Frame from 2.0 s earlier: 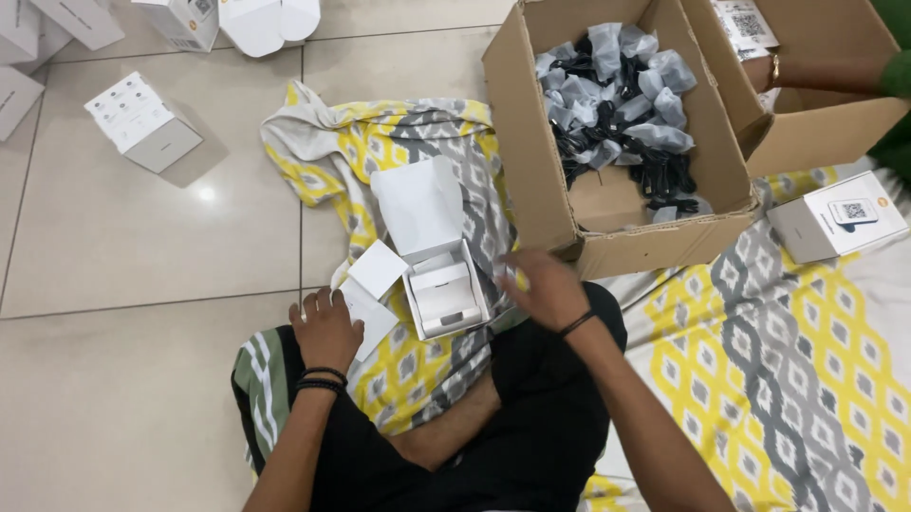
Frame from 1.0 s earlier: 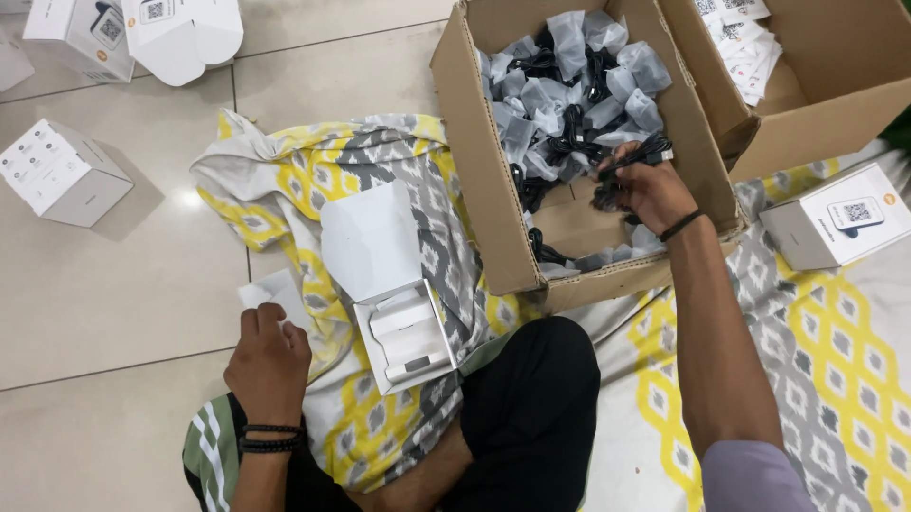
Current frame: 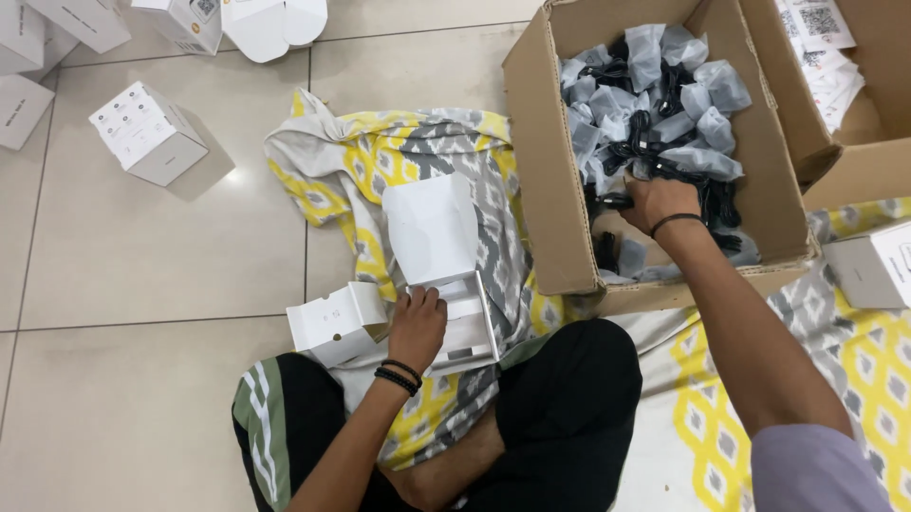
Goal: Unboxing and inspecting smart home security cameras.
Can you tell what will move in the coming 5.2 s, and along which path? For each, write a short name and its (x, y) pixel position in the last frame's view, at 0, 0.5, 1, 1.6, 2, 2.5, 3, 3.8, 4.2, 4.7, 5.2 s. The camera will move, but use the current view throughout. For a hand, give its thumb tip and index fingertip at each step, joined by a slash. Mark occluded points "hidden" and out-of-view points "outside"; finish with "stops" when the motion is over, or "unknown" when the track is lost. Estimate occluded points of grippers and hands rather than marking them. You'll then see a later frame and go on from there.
white cardboard insert: (336, 321) (336, 321) (336, 321) (336, 321) (336, 321) (336, 321) (336, 321) (336, 321) (336, 321) (393, 402) (398, 371)
adapter in translucent bag: hidden (590, 272) (411, 390) (439, 395) (436, 397) (445, 404) (437, 417) (458, 313) (456, 303) (426, 351) (426, 351)
coiled black cable: (615, 201) (603, 313) (424, 366) (399, 390) (399, 390) (399, 390) (399, 390) (399, 390) (399, 390) (399, 390) hidden
left hand: (436, 318)/(434, 314) (418, 309)/(419, 303) (396, 347)/(409, 334) (416, 365)/(424, 365) (434, 382)/(445, 371) (459, 410)/(459, 389) (451, 356)/(456, 370) (432, 346)/(430, 307) (433, 350)/(429, 307) (368, 404)/(359, 376) (328, 363)/(356, 354)
right hand: (624, 214)/(637, 204) (583, 282)/(614, 276) (442, 347)/(458, 318) (456, 377)/(457, 353) (462, 390)/(487, 337) (459, 396)/(470, 384) (447, 414)/(455, 357) (459, 298)/(464, 311) (463, 295)/(464, 290) (422, 404)/(429, 382) (469, 382)/(476, 368)

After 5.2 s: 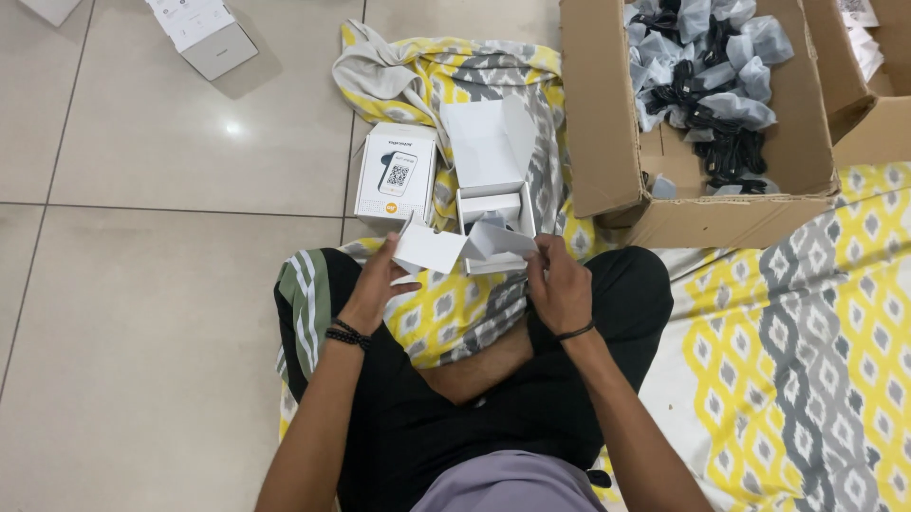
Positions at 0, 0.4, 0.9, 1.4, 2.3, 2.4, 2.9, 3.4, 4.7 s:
white camera box: (495, 222) (495, 222) (495, 222) (495, 222) (495, 222) (496, 224) (498, 219) (507, 233) (531, 243)
white cardboard insert: (458, 247) (480, 244) (509, 234) (503, 230) (505, 195) (503, 209) (503, 209) hidden hidden
left hand: (392, 235)/(409, 242) (422, 223)/(442, 220) (485, 245)/(463, 201) (480, 254)/(466, 198) (487, 213)/(473, 182) (478, 183)/(451, 160) (425, 162)/(464, 166) (467, 197)/(475, 189) (525, 263)/(485, 215)
right hand: (531, 253)/(539, 241) (554, 240)/(560, 234) (540, 224)/(545, 198) (525, 243)/(535, 215) (521, 241)/(538, 200) (525, 202)/(538, 187) (588, 160)/(537, 167) (555, 194)/(530, 193) (567, 261)/(584, 213)

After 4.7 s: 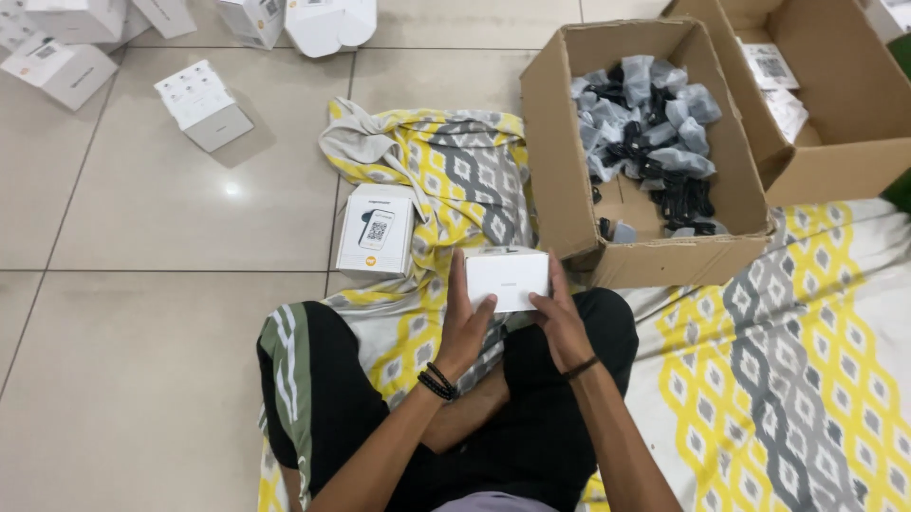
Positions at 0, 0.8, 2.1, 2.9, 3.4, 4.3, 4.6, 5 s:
white camera box: (505, 280) (843, 238) stops
white camera box: (377, 230) (377, 230) (494, 269) (455, 253) (457, 263) (462, 265) (460, 262) (460, 251)
white cardboard insert: hidden hidden hidden hidden (456, 264) (410, 212) (396, 286) (376, 277)
left hand: (495, 297)/(457, 254) (644, 271)/(653, 234) (477, 232)/(476, 213) (472, 300)/(480, 284) (442, 174)/(455, 150) (398, 232)/(384, 183) (387, 291)/(377, 254) (434, 258)/(429, 230)
right hand: (533, 294)/(549, 250) (767, 243)/(776, 246) (527, 288)/(520, 279) (485, 313)/(484, 292) (471, 306)/(465, 289) (467, 308)/(474, 301) (469, 316)/(461, 286) (630, 181)/(635, 179)

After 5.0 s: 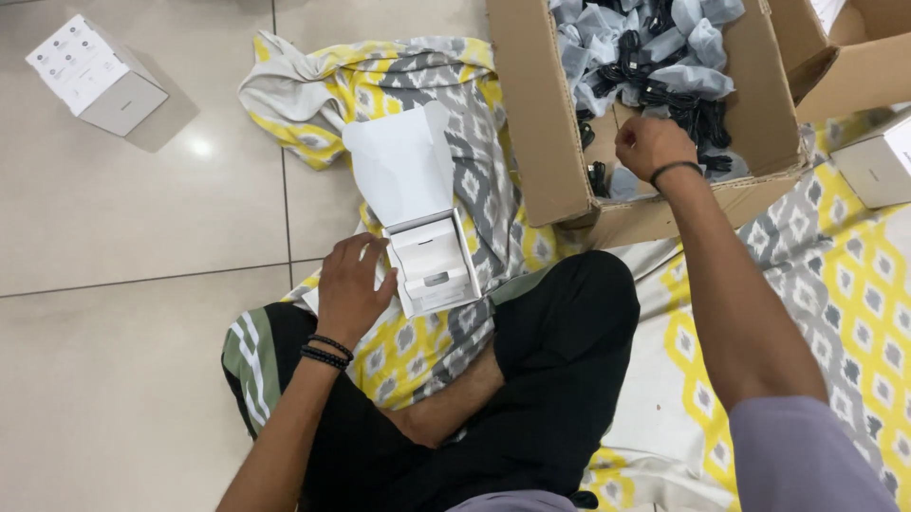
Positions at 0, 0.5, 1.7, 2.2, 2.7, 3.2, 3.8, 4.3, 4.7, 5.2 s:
white cardboard insert: (316, 297) (316, 297) (316, 297) (316, 297) (316, 297) (316, 297) (316, 297) (316, 297) (316, 297) (335, 270)
adapter in translucent bag: hidden (656, 149) (611, 261) (611, 248) (521, 259) (429, 284) (428, 258) (430, 238) (421, 236) (403, 248)
coiled black cable: hidden hidden hidden (634, 164) (426, 255) (406, 264) (379, 277) (379, 277) (379, 277) hidden
left hand: (391, 273)/(380, 241) (596, 158)/(601, 157) (620, 180)/(620, 175) (623, 169)/(631, 151) (416, 244)/(415, 229) (435, 279)/(428, 265) (398, 277)/(390, 250) (404, 281)/(393, 248) (380, 289)/(356, 256) (330, 315)/(288, 280)
right hand: (620, 136)/(626, 131) (645, 155)/(672, 138) (617, 271)/(610, 258) (620, 260)/(616, 250) (531, 269)/(528, 255) (435, 313)/(430, 286) (427, 256)/(429, 258) (428, 234)/(432, 244) (421, 250)/(429, 229) (373, 278)/(375, 249)

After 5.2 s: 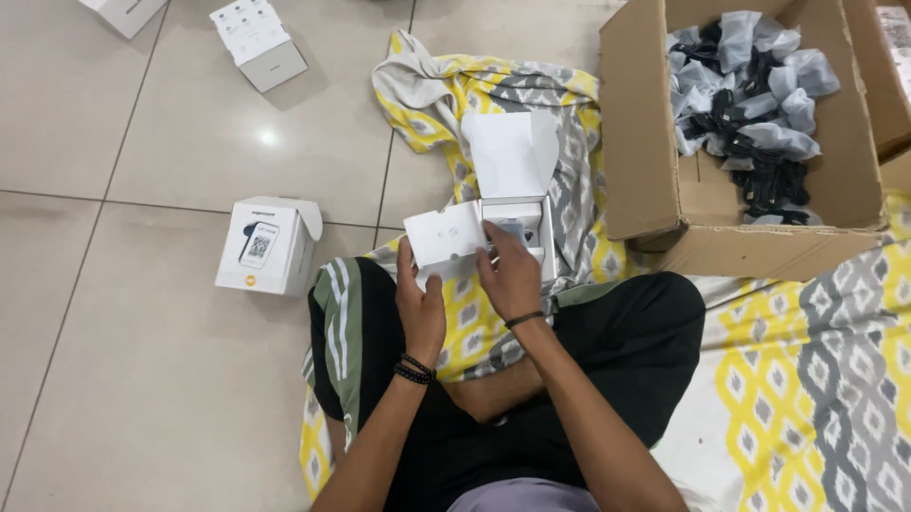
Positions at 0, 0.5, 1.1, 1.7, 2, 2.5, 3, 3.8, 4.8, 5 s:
white cardboard insert: (446, 239) (519, 239) (514, 239) (513, 242) (510, 226) (511, 229) (511, 229) hidden hidden hidden
left hand: (435, 277)/(404, 238) (480, 246)/(487, 217) (488, 252)/(480, 223) (529, 261)/(537, 226) (517, 250)/(526, 240) (465, 159)/(488, 172) (467, 195)/(480, 196) (485, 242)/(474, 233) (489, 238)/(482, 227) (496, 259)/(481, 232)
right hand: (478, 254)/(484, 228) (550, 245)/(559, 226) (545, 243)/(552, 224) (541, 264)/(547, 236) (539, 273)/(551, 246) (565, 155)/(533, 169) (579, 190)/(541, 193) (546, 246)/(535, 239) (561, 241)/(564, 220) (545, 259)/(562, 231)

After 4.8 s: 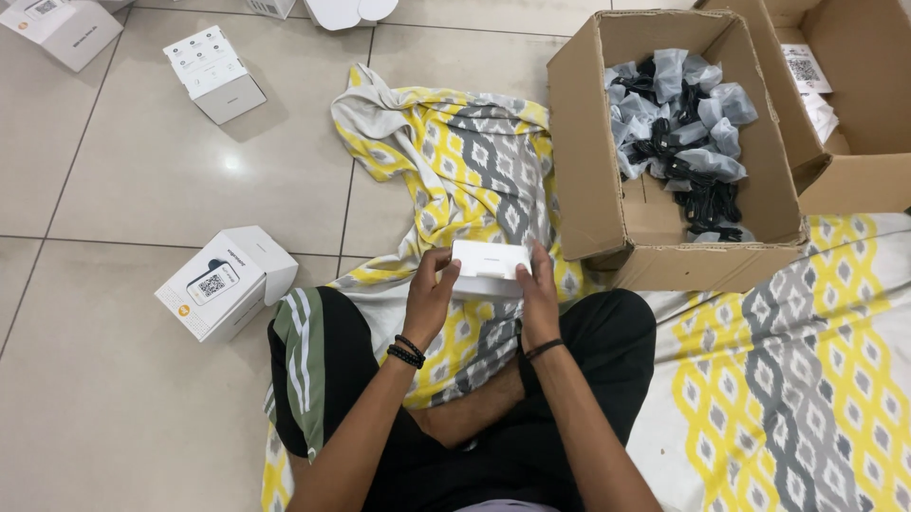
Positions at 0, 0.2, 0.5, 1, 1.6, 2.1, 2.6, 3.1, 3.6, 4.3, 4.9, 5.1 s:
white camera box: (490, 269) (490, 271) (617, 284) outside hidden hidden (861, 272) stops
white camera box: (223, 284) (223, 284) (223, 284) (223, 284) (223, 284) (245, 274) (478, 251) (473, 263) (488, 285) (478, 287) stops
white cardboard insert: hidden hidden hidden hidden hidden hidden hidden hidden (486, 292) (484, 282) (387, 264) (394, 268)
left hand: (456, 265)/(449, 254) (464, 285)/(449, 259) (599, 325)/(572, 267) (867, 318)/(867, 259) (350, 304)/(338, 282) (201, 302)/(193, 302) (429, 237)/(427, 217) (488, 340)/(498, 289) (461, 270)/(473, 247) (477, 296)/(474, 269) (380, 277)/(354, 255) (392, 283)/(367, 256)
right hand: (526, 266)/(528, 245) (511, 284)/(527, 256) (648, 328)/(685, 285) (904, 295)/outside (390, 273)/(388, 263) (276, 285)/(274, 251) (521, 271)/(513, 266) (511, 318)/(506, 304) (490, 326)/(482, 307) (494, 340)/(489, 327) (486, 330)/(493, 308) (598, 225)/(603, 222)

